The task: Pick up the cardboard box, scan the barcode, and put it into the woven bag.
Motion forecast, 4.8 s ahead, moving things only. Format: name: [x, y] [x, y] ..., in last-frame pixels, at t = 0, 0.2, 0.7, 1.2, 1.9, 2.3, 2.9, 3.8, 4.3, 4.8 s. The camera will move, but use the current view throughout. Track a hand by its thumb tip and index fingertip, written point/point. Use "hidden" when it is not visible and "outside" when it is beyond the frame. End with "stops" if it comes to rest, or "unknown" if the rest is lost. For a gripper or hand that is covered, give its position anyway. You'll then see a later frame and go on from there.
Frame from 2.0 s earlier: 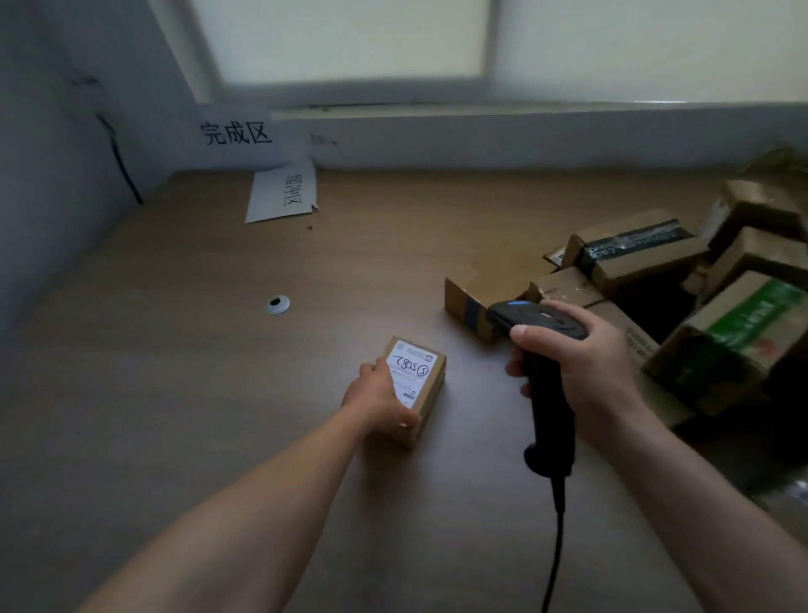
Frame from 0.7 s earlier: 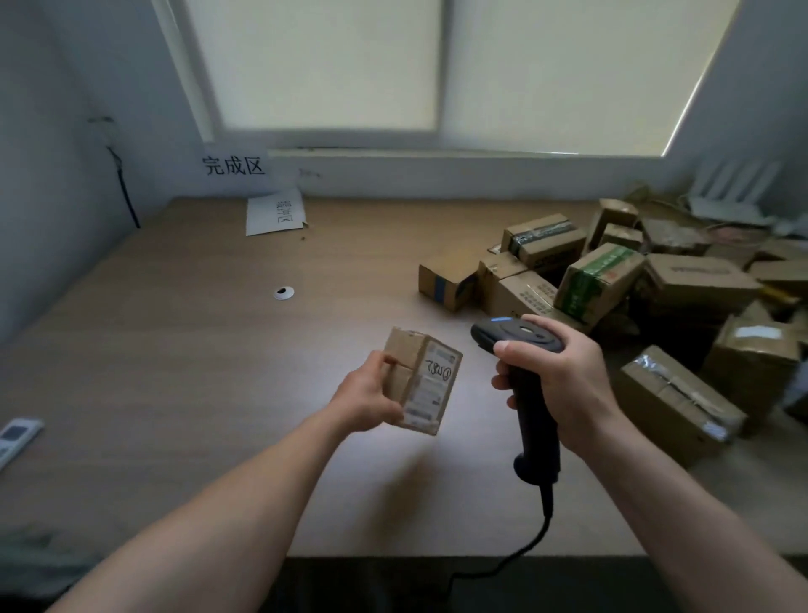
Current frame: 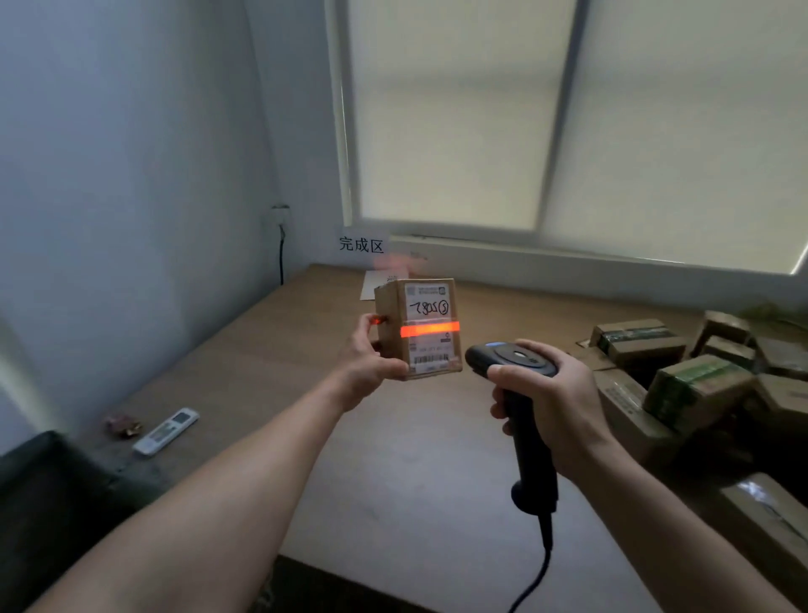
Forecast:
black handheld barcode scanner: [526, 423] [530, 435] [545, 474] [470, 492] [132, 535] [86, 569] [145, 548] [631, 470] [681, 409] [619, 359]
small cardboard box with white label and circled number: [419, 327] [409, 321] [383, 325] [313, 336] [34, 489] [22, 575] [59, 612] [59, 612] hidden hidden
cardboard box with blue tape: [532, 361] [532, 361] [532, 361] [532, 361] [532, 361] [532, 361] [532, 361] [532, 361] [532, 361] [544, 348]
left hand: [407, 376]/[388, 325] [406, 375]/[375, 321] [386, 392]/[346, 329] [304, 407]/[272, 346] outside outside outside [431, 389]/[418, 377] [535, 372]/[511, 351] [551, 363]/[527, 344]
right hand: [486, 375]/[505, 342] [481, 386]/[498, 350] [480, 421]/[496, 376] [411, 453]/[422, 381] [61, 511]/[104, 440] [20, 548]/[62, 483] [81, 529]/[144, 461] [581, 422]/[594, 376] [644, 373]/[663, 353] [600, 342]/[610, 327]

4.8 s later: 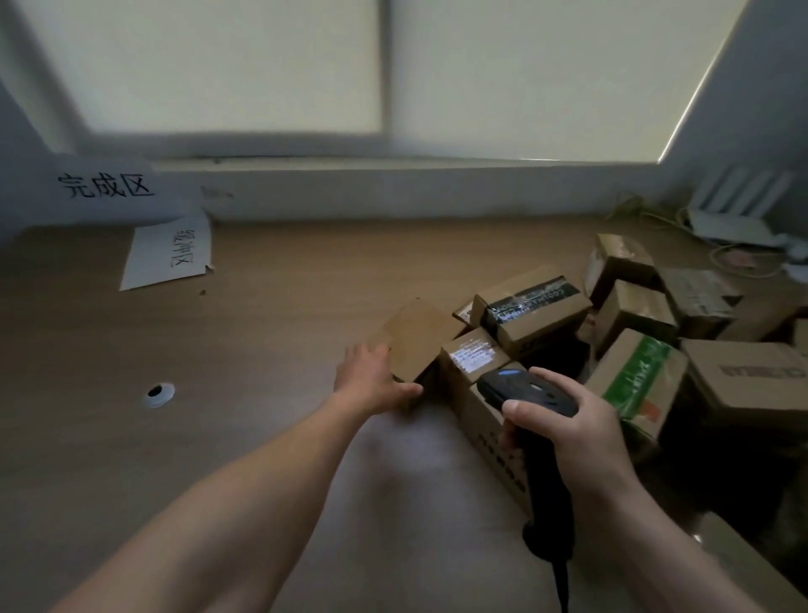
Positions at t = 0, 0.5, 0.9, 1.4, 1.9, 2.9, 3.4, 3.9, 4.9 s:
black handheld barcode scanner: [540, 458] [526, 445] [534, 548] outside outside hidden hidden hidden hidden
cardboard box with blue tape: [413, 341] [409, 349] [372, 475] outside outside outside hidden hidden hidden
left hand: [423, 387]/[387, 350] [415, 396]/[389, 355] [374, 556]/[340, 482] outside outside outside unknown
right hand: [501, 410]/[517, 381] [493, 403]/[508, 369] [484, 493]/[496, 433] outside outside unknown

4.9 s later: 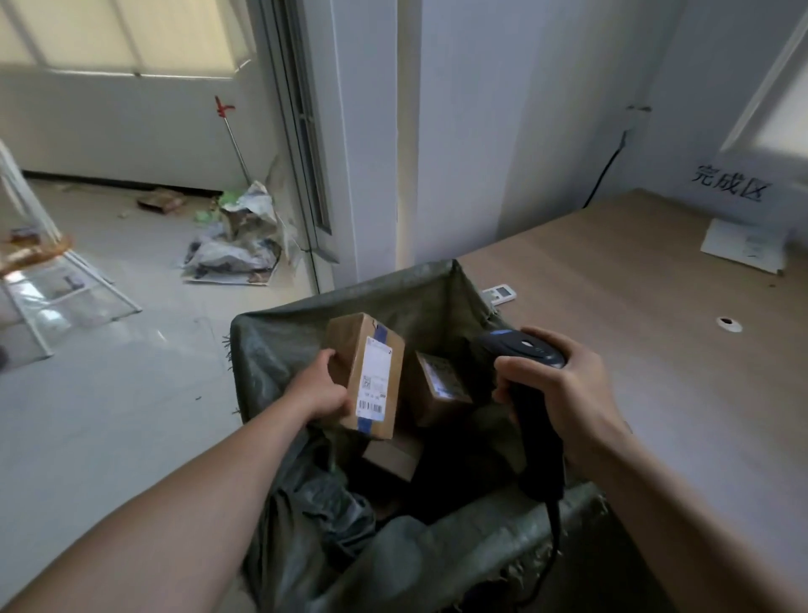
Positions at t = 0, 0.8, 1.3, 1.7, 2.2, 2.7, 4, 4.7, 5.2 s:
black handheld barcode scanner: [534, 412] [527, 420] [540, 417] [549, 426] [722, 473] outside outside outside outside
cardboard box with blue tape: [365, 375] [339, 413] [375, 433] [372, 460] hidden hidden hidden hidden hidden
left hand: [349, 407]/[331, 348] [366, 431]/[325, 381] [397, 447]/[357, 401] [373, 428]/[351, 423] [508, 376]/[491, 367] outside outside outside outside
right hand: [493, 366]/[503, 330] [486, 375]/[509, 338] [502, 373]/[517, 347] [511, 381]/[522, 355] [684, 419]/[689, 370] outside outside outside outside

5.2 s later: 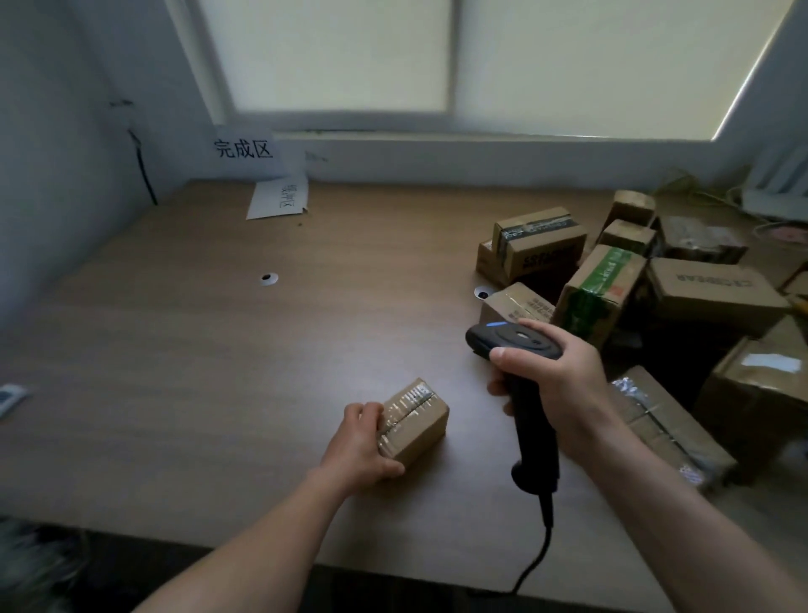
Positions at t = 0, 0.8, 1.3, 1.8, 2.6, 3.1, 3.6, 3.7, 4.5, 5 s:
black handheld barcode scanner: [529, 404] [502, 403] [496, 416] [495, 431] [414, 477] outside outside outside outside outside
small cardboard box with clear tape and 5082 label: [410, 423] [410, 428] [399, 432] [404, 431] [225, 300] outside outside outside outside outside
left hand: [403, 471]/[384, 413] [398, 465]/[401, 415] [387, 466]/[390, 405] [397, 453]/[397, 408] [258, 337]/[231, 266] [60, 453]/[14, 347] outside outside outside outside
right hand: [488, 353]/[506, 318] [465, 348]/[494, 318] [462, 359]/[492, 326] [456, 369]/[493, 330] [336, 388]/[373, 321] outside/[239, 449] outside outside outside outside

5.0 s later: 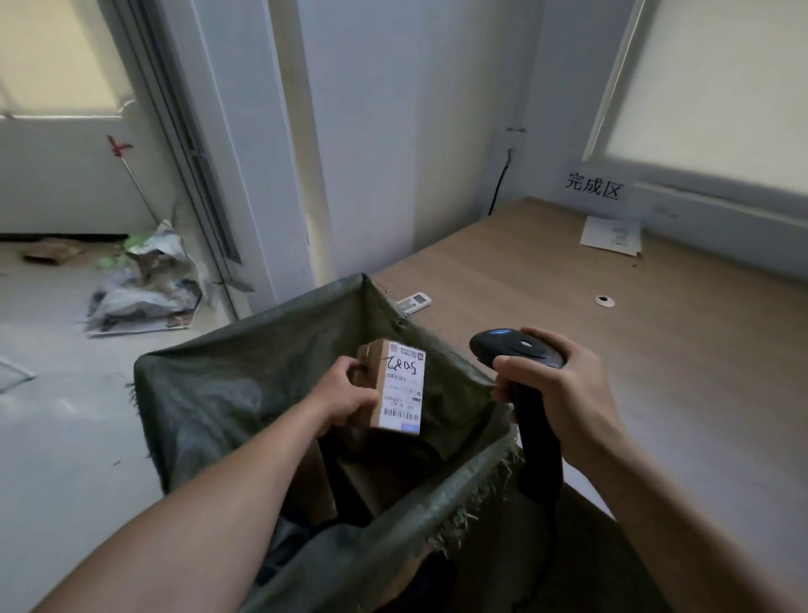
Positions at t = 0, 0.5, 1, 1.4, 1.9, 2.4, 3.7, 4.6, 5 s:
black handheld barcode scanner: [532, 412] [545, 435] [794, 489] outside outside outside outside outside outside
small cardboard box with clear tape and 5082 label: [390, 387] [383, 471] stops
cardboard box with green tape: outside outside outside outside outside outside [807, 498] [741, 465] [751, 466]
left hand: [376, 399]/[366, 367] [366, 406]/[377, 403] [551, 367]/[539, 348] outside outside outside outside [775, 468]/[747, 435] [764, 473]/[748, 427]
right hand: [487, 368]/[510, 323] [510, 393]/[522, 354] [755, 427]/[748, 371] outside outside outside outside outside outside

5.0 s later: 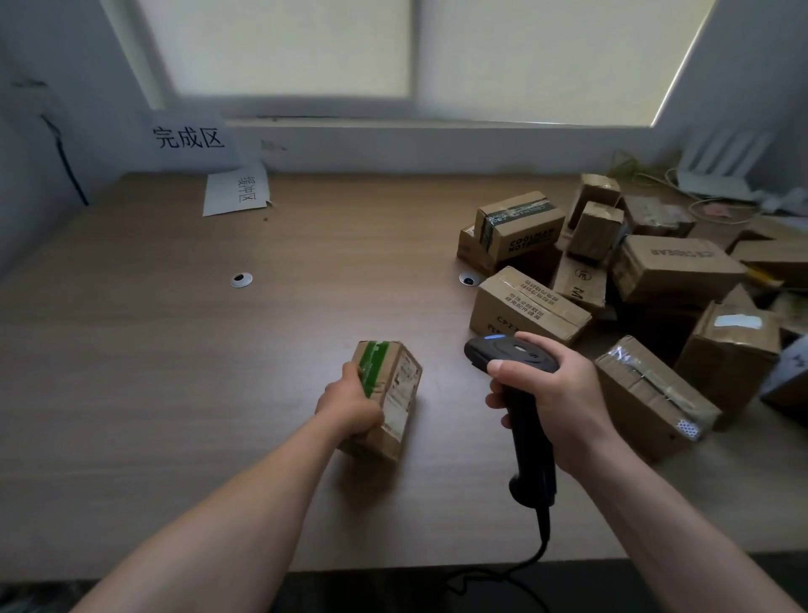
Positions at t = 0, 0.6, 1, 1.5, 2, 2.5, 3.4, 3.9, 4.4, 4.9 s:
black handheld barcode scanner: [526, 418] [552, 446] outside outside outside hidden outside outside outside outside
cardboard box with green tape: [384, 397] [386, 336] [379, 389] [253, 478] outside outside outside outside outside hidden
left hand: [377, 417]/[359, 373] [386, 383]/[346, 314] [382, 460]/[316, 363] [258, 582]/[167, 450] outside outside outside outside [128, 507]/[105, 465] [569, 371]/[527, 334]
right hand: [487, 365]/[510, 328] [503, 382]/[501, 331] [609, 543]/[667, 475] unknown

